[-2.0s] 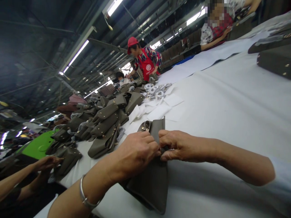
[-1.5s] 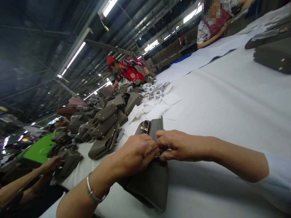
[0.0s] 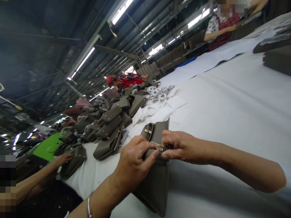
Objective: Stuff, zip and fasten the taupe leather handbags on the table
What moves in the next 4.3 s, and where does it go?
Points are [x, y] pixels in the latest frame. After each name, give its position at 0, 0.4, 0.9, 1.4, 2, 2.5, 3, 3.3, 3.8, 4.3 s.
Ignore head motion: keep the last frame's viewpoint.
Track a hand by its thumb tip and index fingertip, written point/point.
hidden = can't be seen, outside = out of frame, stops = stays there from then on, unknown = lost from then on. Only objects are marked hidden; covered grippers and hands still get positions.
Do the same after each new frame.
taupe leather handbag: [152, 171] [153, 173] [154, 173] [150, 173] [159, 174] [156, 174] [155, 174] [153, 174] [147, 173] [147, 172]
left hand: [155, 149]/[157, 148] [159, 153]/[161, 153] [159, 152]/[158, 156] [155, 148]/[154, 152] [159, 147]/[158, 151] [160, 148]/[160, 152] [156, 147]/[155, 151] [150, 140]/[150, 144] [152, 144]/[152, 148] [157, 138]/[156, 147]
right hand: [163, 157]/[167, 154] [164, 158]/[167, 155] [166, 159]/[169, 156] [163, 155]/[164, 152] [169, 148]/[168, 151] [164, 146]/[163, 148] [163, 147]/[163, 149] [161, 150]/[157, 145] [162, 147]/[160, 150] [163, 143]/[163, 147]

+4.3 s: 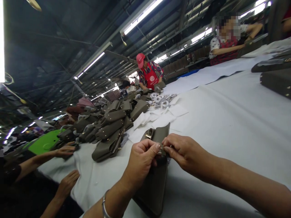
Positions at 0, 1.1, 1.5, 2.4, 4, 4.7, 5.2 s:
taupe leather handbag: [152, 173] [164, 175] [171, 194] outside [184, 215] [205, 164] [213, 159]
left hand: [161, 143]/[159, 151] [160, 144]/[161, 139] [163, 151]/[165, 153] outside [153, 205]/[158, 182] [188, 149]/[190, 133] [188, 159]/[188, 147]
right hand: [167, 149]/[166, 152] [171, 141]/[172, 144] [171, 156]/[169, 162] outside outside [271, 178]/[232, 168] [252, 140]/[238, 134]

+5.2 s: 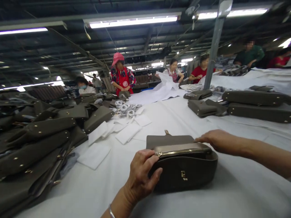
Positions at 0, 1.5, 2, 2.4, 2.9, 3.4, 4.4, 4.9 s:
taupe leather handbag: [181, 165] [172, 160] [158, 154] [179, 173] [179, 173] [179, 173] [179, 173] [182, 180]
white foam pad: [128, 133] [128, 133] [125, 134] [127, 134] [121, 144] [121, 149] [118, 128] [146, 130]
left hand: [157, 170]/[158, 157] [159, 184]/[148, 157] [152, 168]/[154, 168] [140, 166]/[132, 155] [120, 144]/[123, 142] unknown
right hand: [195, 144]/[188, 141] [140, 133]/[141, 132] [126, 140]/[123, 137] [120, 126]/[122, 128] [121, 134]/[119, 132] [127, 154]/[125, 151] [126, 132]/[121, 122] [161, 140]/[151, 117]

